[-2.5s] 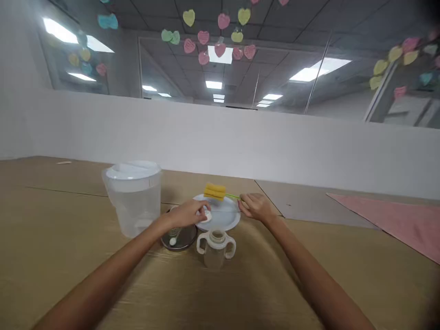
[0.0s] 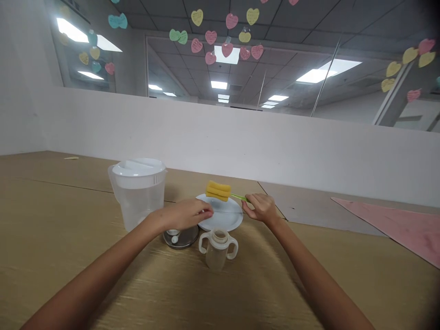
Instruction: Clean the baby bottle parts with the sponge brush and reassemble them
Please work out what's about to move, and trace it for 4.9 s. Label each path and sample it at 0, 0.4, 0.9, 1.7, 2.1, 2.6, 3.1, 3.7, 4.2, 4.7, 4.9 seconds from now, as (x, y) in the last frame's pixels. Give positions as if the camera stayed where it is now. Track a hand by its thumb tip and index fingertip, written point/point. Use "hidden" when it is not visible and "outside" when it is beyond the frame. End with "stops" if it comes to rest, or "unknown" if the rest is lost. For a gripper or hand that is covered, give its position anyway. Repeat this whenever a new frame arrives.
yellow sponge brush with green handle: (227, 193) (233, 190) (221, 190) (216, 201) (219, 198) (241, 191) (245, 214) (249, 220) stops
baby bottle with two handles: (217, 250) (221, 259) (194, 189) (193, 193) (196, 186) (196, 185) (219, 222) (217, 245) stops
thin wire straw brush: (227, 213) (227, 213) (227, 213) (227, 213) (227, 213) (227, 213) (225, 211) (223, 208) (232, 211) (237, 211) (235, 193)
clear straw with disc and white weight: (177, 237) (177, 237) (177, 237) (177, 237) (177, 237) (177, 237) (177, 237) (177, 237) (178, 232) (183, 210) (186, 201)
left hand: (212, 214)/(214, 218) (228, 268)/(237, 235) (204, 198)/(202, 173) (205, 198)/(216, 192) (209, 195)/(218, 189) (203, 197)/(216, 194) (225, 221)/(228, 188) (217, 250)/(234, 220) (184, 224)/(186, 227) (179, 213)/(182, 211) (190, 201)/(189, 201)
right hand: (244, 200)/(248, 203) (248, 198)/(247, 197) (242, 198)/(239, 196) (225, 207)/(225, 206) (234, 206)/(232, 203) (251, 200)/(254, 203) (245, 219)/(253, 226) (236, 207)/(247, 211) (235, 194)/(242, 202) (235, 194)/(238, 194) (238, 188)/(239, 181)

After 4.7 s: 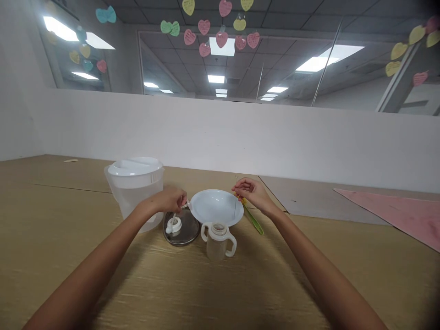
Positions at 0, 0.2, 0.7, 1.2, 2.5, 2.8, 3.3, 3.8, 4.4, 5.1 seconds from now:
thin wire straw brush: (235, 206) (232, 188) (223, 185) (225, 188) (219, 189) (219, 179) (212, 161) (214, 170) hidden hidden
clear straw with disc and white weight: (181, 207) (184, 199) (206, 196) (207, 196) (208, 193) (210, 179) (200, 168) (197, 180) (198, 184) (195, 188)
left hand: (178, 210)/(181, 208) (189, 198)/(188, 198) (212, 197)/(210, 197) (211, 196)/(211, 196) (216, 199)/(218, 200) (214, 187)/(217, 188) stops
right hand: (234, 190)/(238, 189) (237, 183)/(237, 175) (244, 182)/(241, 182) (245, 184)/(241, 184) (233, 191)/(225, 191) (230, 180)/(226, 181) (215, 164)/(214, 165) (217, 174)/(215, 176) (212, 180)/(213, 183) (218, 179)/(214, 182)

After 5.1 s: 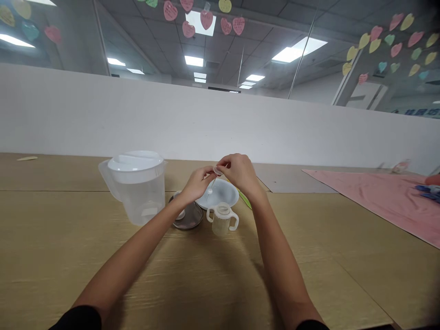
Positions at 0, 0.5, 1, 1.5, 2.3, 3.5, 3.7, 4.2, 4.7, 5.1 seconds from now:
white collar ring with nipple: (180, 214) (180, 214) (180, 214) (180, 214) (180, 214) (180, 214) (180, 214) (178, 209) (213, 181) (230, 188)
thin wire straw brush: hidden (231, 166) (237, 164) (242, 161) (232, 179) (211, 196) (211, 196) (211, 196) (211, 196) hidden
clear straw with disc and white weight: (214, 176) (222, 176) (223, 175) (222, 172) (210, 197) (226, 192) (227, 195) (224, 200) (219, 218) (219, 218)
left hand: (219, 174)/(222, 175) (221, 178)/(223, 181) (220, 178)/(222, 182) (218, 175)/(220, 176) (209, 199)/(210, 201) (215, 188)/(218, 188) (184, 199)/(190, 198) (177, 206)/(180, 203) (210, 177)/(210, 180) (223, 184)/(223, 189)
right hand: (221, 168)/(217, 171) (244, 156)/(237, 155) (260, 155)/(259, 155) (270, 152)/(270, 153) (242, 162)/(240, 163) (229, 189)/(229, 186) (233, 195)/(225, 185) (226, 200)/(222, 184) (212, 196)/(207, 179) (227, 204)/(215, 186)

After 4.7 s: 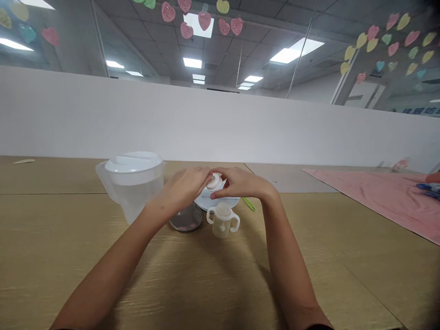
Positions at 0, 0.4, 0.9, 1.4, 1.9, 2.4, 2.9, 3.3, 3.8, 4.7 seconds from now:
white collar ring with nipple: (214, 182) (231, 189) (231, 190) (218, 184) (220, 189) (215, 187) (220, 202) (226, 204) (222, 206) (222, 206)
left hand: (210, 177)/(210, 180) (224, 185)/(224, 190) (221, 183)/(221, 188) (219, 187)/(213, 182) (224, 192)/(216, 188) (211, 187)/(211, 188) (213, 214)/(212, 211) (214, 217)/(205, 216) stops
right hand: (212, 197)/(207, 180) (228, 205)/(216, 187) (231, 208)/(213, 190) (220, 194)/(214, 186) (218, 206)/(211, 191) (219, 194)/(224, 191) (220, 197)/(214, 195) (225, 199)/(229, 194) (214, 193)/(230, 197) (218, 194)/(222, 190)

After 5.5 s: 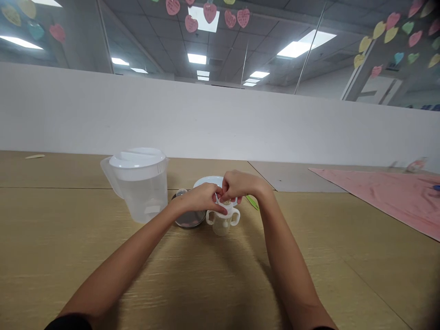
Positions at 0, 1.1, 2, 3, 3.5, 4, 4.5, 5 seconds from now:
left hand: (229, 214)/(224, 203) (226, 217)/(222, 202) (223, 225)/(222, 212) (223, 223)/(222, 212) (224, 222)/(224, 204) (224, 223)/(227, 203) (221, 216)/(228, 207) (224, 223)/(233, 202)
right hand: (223, 204)/(227, 202) (230, 196)/(220, 194) (221, 208)/(220, 199) (232, 216)/(231, 201) (232, 217)/(231, 203) (231, 223)/(229, 209) (227, 238)/(216, 229) (236, 213)/(236, 198)

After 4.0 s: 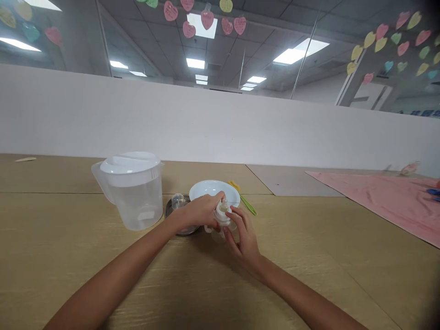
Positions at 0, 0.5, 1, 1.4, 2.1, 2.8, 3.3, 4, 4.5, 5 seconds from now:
clear dome bottle cap: (178, 202) (178, 202) (178, 202) (178, 202) (178, 202) (178, 202) (191, 193) (213, 178) (225, 205) (224, 206)
left hand: (220, 229)/(223, 208) (217, 222)/(224, 212) (220, 228)/(230, 206) (221, 229)/(230, 194) (223, 229)/(225, 187) (224, 228)/(223, 192) (206, 219)/(211, 194) (209, 187)/(213, 172) (229, 210)/(236, 198) (225, 213)/(233, 199)
right hand: (228, 228)/(225, 214) (223, 245)/(211, 235) (233, 218)/(232, 203) (232, 216)/(233, 202) (226, 216)/(225, 205) (224, 216)/(227, 207) (222, 222)/(228, 209) (222, 222)/(225, 212) stops

